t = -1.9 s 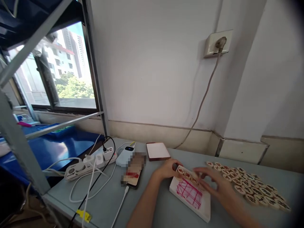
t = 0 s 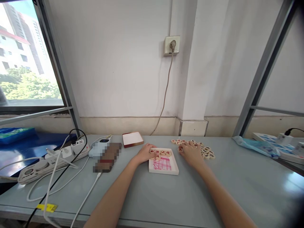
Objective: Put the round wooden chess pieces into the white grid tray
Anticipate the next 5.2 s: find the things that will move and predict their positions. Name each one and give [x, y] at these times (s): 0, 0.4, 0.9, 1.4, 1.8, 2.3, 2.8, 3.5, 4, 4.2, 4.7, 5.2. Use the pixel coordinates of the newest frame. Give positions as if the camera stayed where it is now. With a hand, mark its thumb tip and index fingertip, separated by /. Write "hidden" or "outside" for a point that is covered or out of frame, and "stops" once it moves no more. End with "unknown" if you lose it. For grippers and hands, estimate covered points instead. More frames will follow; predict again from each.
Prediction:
round wooden chess piece: [181, 148] [162, 155] [161, 156] [158, 156] stops
round wooden chess piece: hidden hidden hidden hidden [170, 145] [164, 155] [166, 157] stops
round wooden chess piece: hidden hidden hidden hidden hidden hidden hidden [183, 149] [153, 159] [153, 160] [156, 157] hidden
left hand: [158, 154]/[157, 149] [158, 154]/[157, 149] [158, 153]/[157, 150] [152, 148]/[153, 149] [149, 148]/[150, 148] [149, 147]/[150, 148] [149, 147]/[150, 148] [149, 148]/[150, 147] [152, 148]/[153, 147] stops
right hand: [182, 149]/[180, 149] [165, 156]/[165, 154] [165, 158]/[165, 159] [178, 148]/[176, 143] [172, 146]/[172, 144] [168, 154]/[168, 156] [175, 145]/[175, 148] [181, 149]/[182, 150] [154, 161]/[152, 159] [155, 161]/[154, 160] [157, 157]/[157, 155] [191, 152]/[190, 147]

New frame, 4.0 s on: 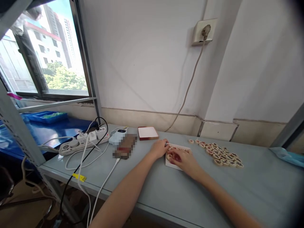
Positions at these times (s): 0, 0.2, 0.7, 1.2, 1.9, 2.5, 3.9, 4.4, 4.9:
white grid tray: [178, 157] [178, 158] [180, 159] [181, 158] [181, 160] [181, 160] [184, 160] stops
round wooden chess piece: hidden hidden hidden [206, 155] [199, 156] [172, 158] stops
round wooden chess piece: hidden hidden hidden hidden hidden hidden [193, 146] [180, 160] [179, 161]
left hand: [169, 145]/[169, 144] [169, 145]/[169, 144] [169, 146]/[170, 145] [169, 146]/[170, 145] [169, 146]/[170, 145] [174, 150]/[171, 147] [175, 145]/[171, 143] [177, 151]/[176, 143] [182, 159]/[177, 145]
right hand: [171, 158]/[169, 155] [172, 158]/[170, 157] [175, 155]/[174, 153] [214, 156]/[213, 150] [199, 158]/[197, 156] [175, 160]/[170, 158] [193, 147]/[194, 145] [180, 160]/[179, 158] [198, 149]/[196, 149]

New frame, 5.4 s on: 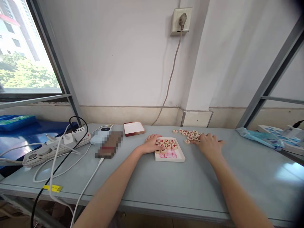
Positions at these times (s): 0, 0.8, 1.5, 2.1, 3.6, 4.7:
round wooden chess piece: hidden [199, 168] [174, 148] [170, 151] [170, 148] [170, 148]
left hand: [166, 149]/[163, 137] [166, 149]/[163, 138] [164, 148]/[162, 139] [164, 147]/[162, 138] [156, 135]/[156, 133] [154, 141]/[154, 149]
right hand: [195, 139]/[201, 140] [193, 160]/[190, 152] [173, 149]/[170, 150] [174, 152]/[177, 155] [176, 154]/[176, 151] [195, 143]/[195, 138]

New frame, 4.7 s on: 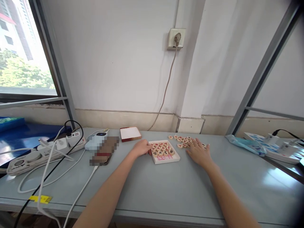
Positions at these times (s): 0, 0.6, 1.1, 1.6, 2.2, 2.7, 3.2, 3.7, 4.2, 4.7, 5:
round wooden chess piece: hidden [164, 151] [160, 156] [157, 155] stops
round wooden chess piece: hidden hidden hidden hidden [187, 145] [165, 150] [164, 155] stops
left hand: [150, 147]/[149, 154] [158, 148]/[155, 151] [159, 149]/[153, 157] [155, 149]/[152, 158] [154, 149]/[151, 157] [161, 147]/[150, 157] [159, 147]/[151, 157] [156, 148]/[150, 155] stops
right hand: [189, 149]/[188, 145] [166, 151]/[165, 148] [163, 156]/[164, 161] [185, 144]/[186, 138] [189, 147]/[188, 146] [168, 152]/[165, 147] [166, 152]/[169, 159] [194, 146]/[196, 143] [194, 147]/[193, 147] [194, 149]/[193, 148] [184, 141]/[183, 139]

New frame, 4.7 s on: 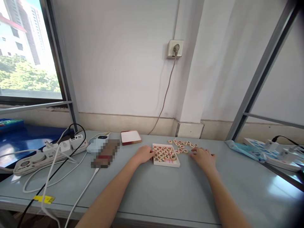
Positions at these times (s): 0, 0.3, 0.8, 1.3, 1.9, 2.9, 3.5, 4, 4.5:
round wooden chess piece: hidden [186, 146] [170, 157] [172, 157] [169, 163] stops
right hand: [193, 154]/[192, 153] [184, 146]/[183, 143] [172, 152]/[172, 155] [175, 149]/[177, 159] [194, 153]/[198, 153] [175, 161]/[174, 159] [173, 158]/[173, 159] [173, 158]/[173, 160] [173, 160]/[172, 155]

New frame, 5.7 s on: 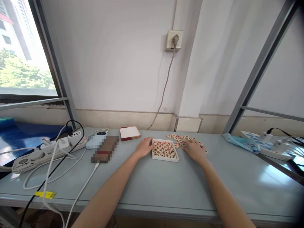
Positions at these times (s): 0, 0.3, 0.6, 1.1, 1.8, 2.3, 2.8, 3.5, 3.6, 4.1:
white grid tray: [164, 150] [166, 153] [167, 155] [171, 164] [163, 157] [162, 156] stops
round wooden chess piece: hidden [185, 145] [181, 144] [163, 149] [157, 153] [153, 154] stops
round wooden chess piece: hidden hidden hidden [198, 148] [198, 148] [198, 148] [197, 148] [197, 148] [195, 148] [159, 151]
left hand: [153, 145]/[153, 139] [154, 145]/[155, 141] [155, 145]/[156, 143] [161, 149]/[163, 147] [152, 146]/[154, 145] [152, 145]/[154, 145] [152, 145]/[153, 142] stops
right hand: [184, 147]/[182, 142] [184, 146]/[185, 146] [180, 143]/[181, 142] [162, 150]/[161, 148] [158, 153]/[157, 150] [155, 155]/[152, 152] [178, 144]/[178, 143] [198, 151]/[195, 148] [194, 149]/[193, 147] [161, 152]/[157, 149]

